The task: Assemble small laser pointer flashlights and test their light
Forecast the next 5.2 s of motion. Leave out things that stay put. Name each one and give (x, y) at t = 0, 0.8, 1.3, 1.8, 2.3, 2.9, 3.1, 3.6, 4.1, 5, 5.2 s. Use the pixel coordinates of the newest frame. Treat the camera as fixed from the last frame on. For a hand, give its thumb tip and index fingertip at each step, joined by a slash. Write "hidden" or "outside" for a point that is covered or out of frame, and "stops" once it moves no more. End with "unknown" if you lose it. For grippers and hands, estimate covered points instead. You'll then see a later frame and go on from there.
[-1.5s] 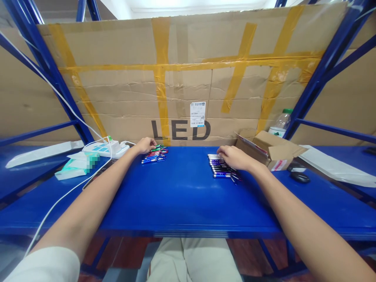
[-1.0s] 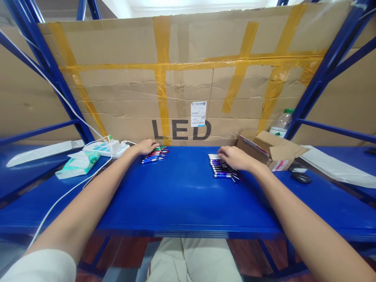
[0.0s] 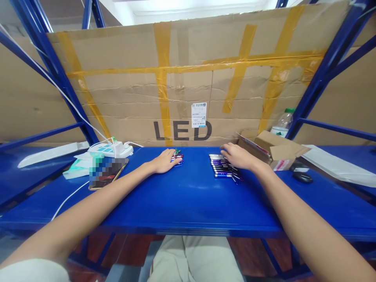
bunch of green, red and blue laser pointers: (176, 157) (199, 153) (203, 153) (197, 154) stops
left hand: (182, 158)/(178, 152) (205, 150)/(199, 147) (209, 149)/(201, 147) (188, 163)/(185, 148) (178, 168)/(175, 150) (174, 166)/(170, 153) (174, 166)/(170, 153) (175, 165)/(174, 152) stops
right hand: (222, 151)/(220, 151) (216, 160)/(213, 159) (215, 156)/(207, 158) (208, 156)/(204, 162) (195, 161)/(190, 148) (194, 159)/(190, 148) (195, 157)/(192, 149) (212, 160)/(214, 160) (194, 162)/(190, 149) (197, 161)/(187, 146) (197, 161)/(188, 150)

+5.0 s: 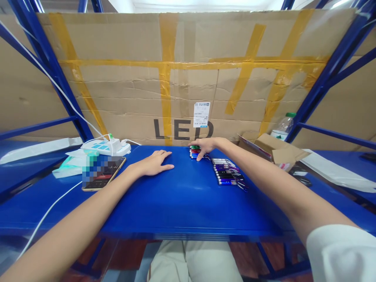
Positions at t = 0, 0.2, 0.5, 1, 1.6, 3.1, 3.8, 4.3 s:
bunch of green, red and blue laser pointers: (197, 152) (197, 153) (201, 153) (211, 153) (217, 153) stops
left hand: (174, 166)/(173, 153) (174, 166)/(173, 154) (174, 166)/(173, 154) (174, 166)/(172, 154) (173, 166)/(172, 154) (173, 165)/(173, 155) (172, 162)/(168, 163) (169, 162)/(165, 161)
right hand: (197, 162)/(187, 146) (198, 162)/(188, 150) (202, 162)/(193, 150) (212, 161)/(202, 150) (227, 155)/(221, 150) (216, 154)/(216, 157) (224, 154)/(226, 156) (225, 181)/(228, 177)

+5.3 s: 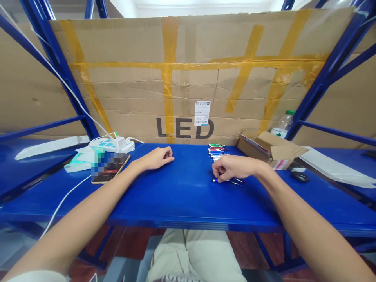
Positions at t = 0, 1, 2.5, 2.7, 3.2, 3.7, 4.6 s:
blue keychain laser pointer: (222, 180) (204, 154) (188, 167) (188, 167) (188, 166) (187, 165) (188, 158)
purple keychain laser pointer: hidden hidden (223, 180) (205, 179) (192, 171) (189, 170) (188, 164)
left hand: (174, 158)/(170, 158) (176, 157)/(172, 158) (185, 168)/(180, 168) (185, 167)/(181, 167) (185, 166)/(181, 166) (188, 167)/(185, 164) (187, 160)/(190, 157)
right hand: (219, 181)/(221, 180) (200, 154)/(201, 155) (222, 180)/(225, 180) (203, 179)/(206, 181) (199, 172)/(199, 173) (194, 172)/(196, 170) (192, 163)/(193, 161)

